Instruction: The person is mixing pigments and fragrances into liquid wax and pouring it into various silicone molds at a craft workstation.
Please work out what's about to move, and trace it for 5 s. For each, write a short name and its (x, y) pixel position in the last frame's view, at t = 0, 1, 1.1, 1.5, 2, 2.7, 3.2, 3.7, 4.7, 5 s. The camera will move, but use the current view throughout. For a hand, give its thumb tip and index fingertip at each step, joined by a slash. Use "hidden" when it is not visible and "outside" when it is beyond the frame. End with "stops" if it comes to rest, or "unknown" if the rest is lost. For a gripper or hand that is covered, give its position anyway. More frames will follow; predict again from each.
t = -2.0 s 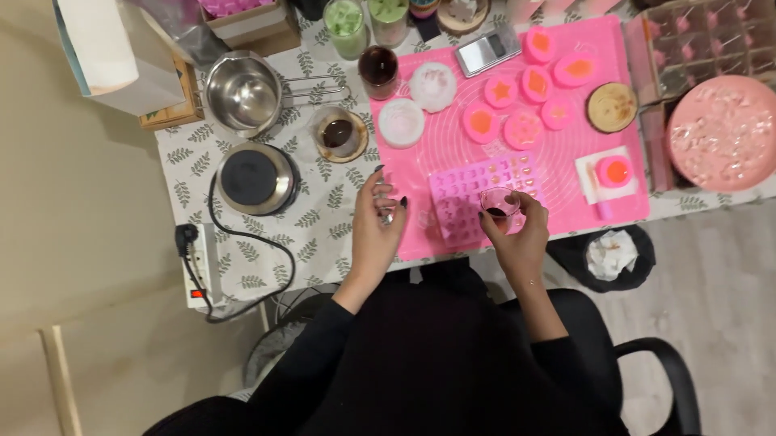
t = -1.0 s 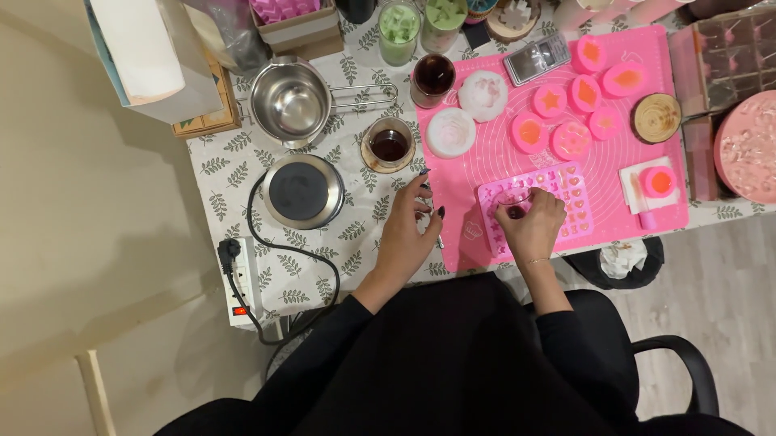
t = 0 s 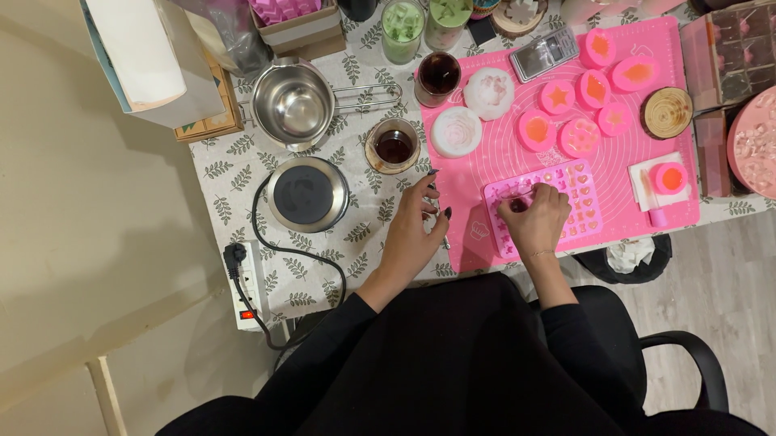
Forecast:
small clear glass beaker: (519, 202) (519, 200) (519, 200) (518, 199) (520, 199) (528, 202) (527, 213) (523, 212) (522, 210) (533, 212)
right hand: (507, 200)/(534, 190) (504, 203)/(535, 188) (503, 203)/(535, 188) (504, 203)/(535, 188) (506, 201)/(536, 188) (511, 203)/(544, 191) (512, 212)/(542, 200) (511, 211)/(540, 200) (509, 213)/(540, 200) (513, 214)/(546, 203)

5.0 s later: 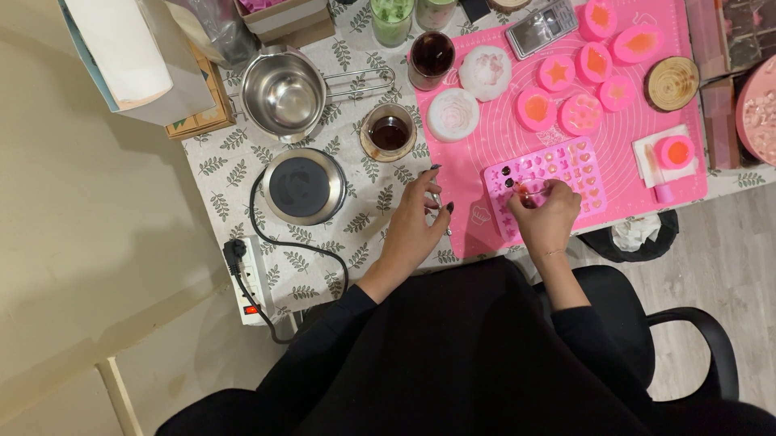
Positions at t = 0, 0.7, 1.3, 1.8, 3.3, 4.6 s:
small clear glass beaker: (532, 195) (539, 206) (526, 207) (526, 204) (529, 204) (531, 218)
right hand: (513, 198)/(546, 185) (522, 207)/(554, 193) (512, 204)/(539, 196) (511, 203)/(541, 192) (514, 206)/(545, 193) (517, 216)/(546, 204)

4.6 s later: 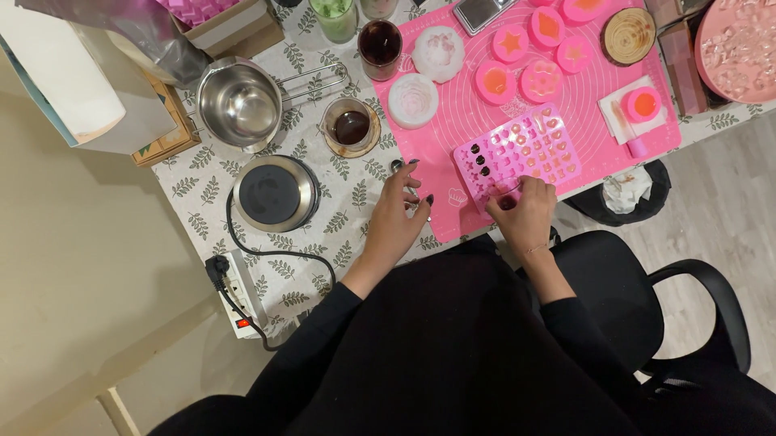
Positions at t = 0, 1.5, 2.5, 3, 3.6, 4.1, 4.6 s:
small clear glass beaker: (507, 199) (508, 194) (510, 203) (508, 202) (513, 204) (530, 209) (517, 212)
right hand: (493, 198)/(519, 182) (491, 198)/(519, 184) (496, 204)/(521, 195) (493, 206)/(521, 193) (495, 208)/(525, 191) (510, 208)/(545, 196) (503, 209)/(531, 195)

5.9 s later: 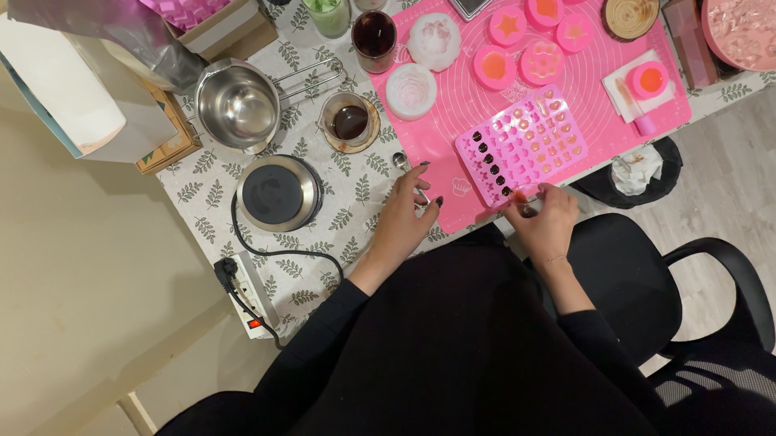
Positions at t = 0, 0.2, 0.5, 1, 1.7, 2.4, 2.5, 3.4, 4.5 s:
small clear glass beaker: (527, 203) (534, 202) (525, 206) (506, 209) (506, 208) (518, 208) (522, 209) (503, 200) (505, 200)
right hand: (508, 206)/(539, 188) (515, 204)/(546, 188) (509, 208)/(536, 190) (486, 211)/(516, 193) (487, 210)/(519, 194) (498, 210)/(529, 193) (502, 211)/(533, 195) (486, 201)/(517, 181) (488, 202)/(519, 182)

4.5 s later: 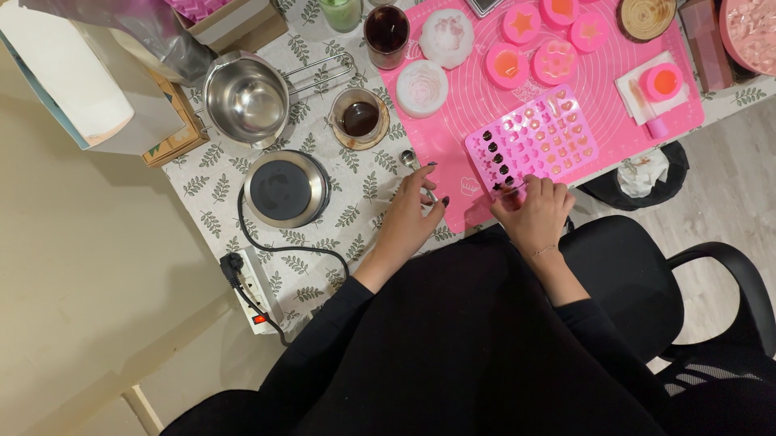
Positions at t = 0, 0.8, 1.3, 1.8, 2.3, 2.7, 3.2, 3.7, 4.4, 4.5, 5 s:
small clear glass beaker: (512, 197) (509, 197) (523, 201) (537, 196) (510, 185) (507, 182) (506, 181) (519, 188) (514, 175) (509, 174) (501, 169)
right hand: (495, 199)/(527, 179) (493, 199)/(525, 176) (502, 205)/(533, 183) (519, 198)/(548, 177) (498, 188)/(523, 162) (497, 189)/(516, 160) (495, 189)/(516, 164) (501, 194)/(528, 169) (503, 181)/(525, 151) (500, 179)/(520, 149) (493, 178)/(508, 150)

